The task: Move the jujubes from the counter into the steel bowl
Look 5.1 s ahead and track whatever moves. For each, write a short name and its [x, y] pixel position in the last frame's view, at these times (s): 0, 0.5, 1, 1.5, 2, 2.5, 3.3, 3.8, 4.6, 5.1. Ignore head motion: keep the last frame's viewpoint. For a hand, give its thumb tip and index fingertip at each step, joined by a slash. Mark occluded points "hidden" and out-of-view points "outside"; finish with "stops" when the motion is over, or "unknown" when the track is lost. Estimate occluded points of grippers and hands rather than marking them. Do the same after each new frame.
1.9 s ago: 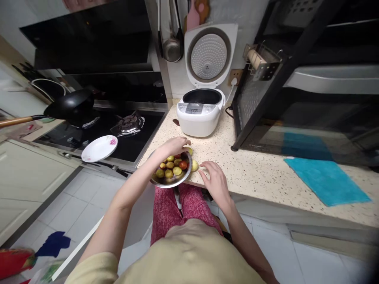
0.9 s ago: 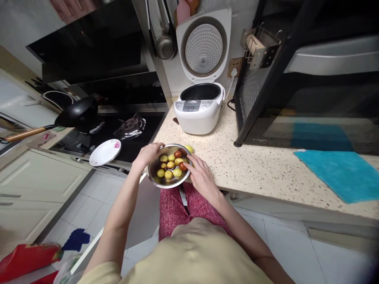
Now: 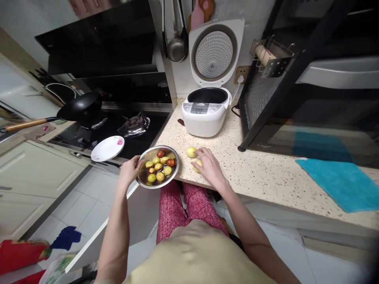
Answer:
steel bowl: [158, 166] [166, 169] [169, 170] [168, 170] [171, 170] [175, 168] [188, 166] [188, 165] [191, 166] [198, 164]
large pale yellow jujube: [197, 165] [197, 167] [178, 161] [169, 165] [171, 164] [171, 164] [181, 169] [182, 169] [184, 169] [188, 167]
large yellow-green jujube: [191, 152] [191, 152] [191, 152] [191, 152] [191, 152] [203, 150] [187, 158] [186, 159] [190, 160] [190, 160]
left hand: [141, 161]/[142, 158] [147, 165]/[146, 159] [155, 168]/[150, 158] [158, 169]/[151, 157] [159, 169]/[153, 158] [164, 168]/[158, 157] [178, 172]/[177, 157] [179, 174]/[178, 159] [180, 168]/[179, 155] [194, 167]/[189, 150]
right hand: [194, 162]/[192, 154] [194, 169]/[195, 161] [181, 165]/[176, 156] [173, 169]/[167, 161] [192, 156]/[186, 147] [203, 154]/[201, 146] [190, 173]/[177, 166] [190, 174]/[176, 165] [212, 168]/[213, 170] [210, 166]/[216, 175]

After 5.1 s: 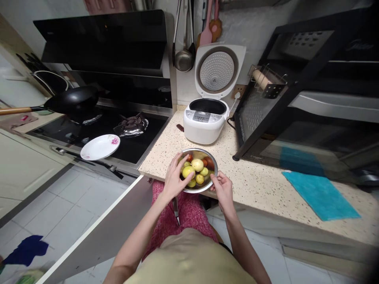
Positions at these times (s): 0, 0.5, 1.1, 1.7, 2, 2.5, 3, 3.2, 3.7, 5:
steel bowl: [198, 170] [212, 158] [218, 154] [221, 151] [222, 151] [224, 150] [228, 153] [232, 154] [208, 161] [177, 174]
large pale yellow jujube: [188, 172] [199, 166] [199, 165] [199, 162] [198, 163] [199, 163] [202, 164] [201, 165] hidden [203, 164]
large yellow-green jujube: [197, 165] [201, 157] [199, 157] [199, 155] [198, 155] [199, 155] hidden hidden hidden [195, 155]
small green jujube: hidden hidden hidden hidden hidden [213, 165] [217, 172] [217, 172] hidden [213, 169]
left hand: [194, 172]/[190, 155] [210, 167]/[200, 148] [214, 170]/[202, 149] [213, 169]/[201, 146] [212, 169]/[201, 147] [213, 169]/[202, 148] [214, 174]/[205, 149] [214, 174]/[205, 149] [181, 166]/[181, 157] [163, 176]/[156, 162]
right hand: [210, 173]/[213, 181] [224, 156]/[229, 166] [231, 148]/[235, 154] [231, 143]/[235, 149] [229, 140]/[233, 145] [229, 139]/[231, 143] [235, 145]/[237, 149] [240, 148]/[243, 152] [230, 160]/[232, 168] [212, 171]/[210, 165]

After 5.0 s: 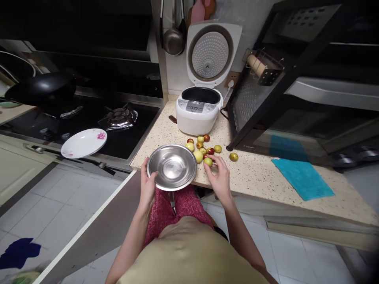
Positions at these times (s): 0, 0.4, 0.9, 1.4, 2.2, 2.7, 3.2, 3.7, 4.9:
small green jujube: [208, 161] [179, 163] stops
yellow jujube with brown mottling: [234, 157] [234, 157] [234, 157] [234, 157] [224, 157] [218, 162] [184, 170] [170, 173] [175, 163]
left hand: [157, 171]/[149, 157] [162, 169]/[161, 158] [164, 170]/[164, 160] [166, 172]/[166, 161] [169, 174]/[171, 164] [172, 176]/[175, 166] [177, 178]/[179, 166] [178, 177]/[177, 168] [174, 166]/[175, 159]
right hand: [207, 163]/[206, 157] [179, 167]/[175, 164] [183, 165]/[178, 166] [189, 162]/[187, 163] [223, 161]/[221, 152] [217, 163]/[216, 156] [186, 173]/[182, 164] [181, 178]/[172, 168] [189, 175]/[183, 174]

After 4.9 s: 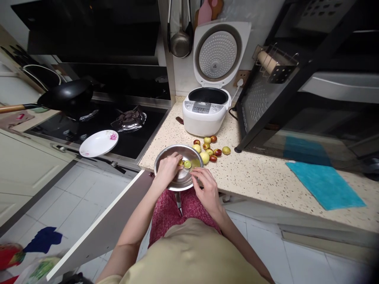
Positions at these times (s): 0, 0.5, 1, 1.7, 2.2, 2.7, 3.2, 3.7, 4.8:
red-brown jujube: [213, 159] [213, 159] [213, 159] [213, 160] [213, 160] [212, 163] [187, 175] [172, 162] [172, 163]
left hand: [180, 167]/[182, 160] [178, 166]/[180, 160] [180, 176]/[180, 165] [181, 181]/[183, 170] [182, 182]/[185, 172] [185, 183]/[188, 172] [190, 180]/[191, 168] [173, 166]/[176, 161] [172, 166]/[174, 161]
right hand: [194, 176]/[188, 175] [194, 177]/[188, 175] [212, 166]/[206, 162] [212, 164]/[212, 157] [212, 164]/[212, 156] [211, 166]/[211, 160] [192, 181]/[184, 174] [195, 178]/[189, 174] [222, 160]/[223, 150]

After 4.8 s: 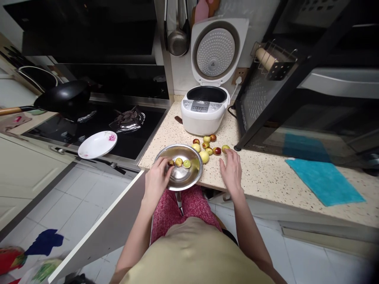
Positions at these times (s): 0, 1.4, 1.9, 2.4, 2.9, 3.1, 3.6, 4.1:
olive-green jujube: [225, 148] [189, 171] [180, 173] [170, 166] [171, 158] [173, 156] [173, 157] [170, 169]
left hand: [172, 166]/[173, 161] [187, 179]/[187, 167] [184, 178]/[183, 166] [173, 170]/[173, 162] [172, 162]/[174, 155] [174, 160]/[177, 154] [172, 161]/[176, 155] [167, 173]/[172, 167]
right hand: [222, 159]/[222, 148] [190, 177]/[186, 169] [186, 179]/[177, 171] [188, 177]/[182, 175] stops

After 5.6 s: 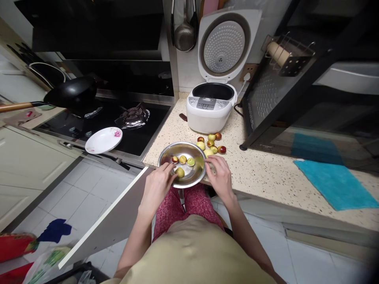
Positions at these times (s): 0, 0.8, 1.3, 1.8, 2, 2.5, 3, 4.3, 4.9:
red and yellow jujube: [221, 149] [221, 151] [220, 155] [189, 172] [186, 173] [172, 163] [173, 164] stops
left hand: [175, 173]/[176, 170] [180, 179]/[181, 176] [183, 178]/[184, 173] [190, 177]/[190, 168] [188, 177]/[187, 169] [173, 167]/[173, 161] [172, 169]/[174, 163] [173, 170]/[175, 163] [177, 168]/[178, 165]
right hand: [208, 164]/[203, 162] [223, 155]/[219, 150] [218, 158]/[218, 153] [192, 177]/[185, 168] [191, 178]/[182, 169] [192, 174]/[187, 171] [193, 174]/[189, 172] [200, 169]/[195, 168] [218, 156]/[212, 147]

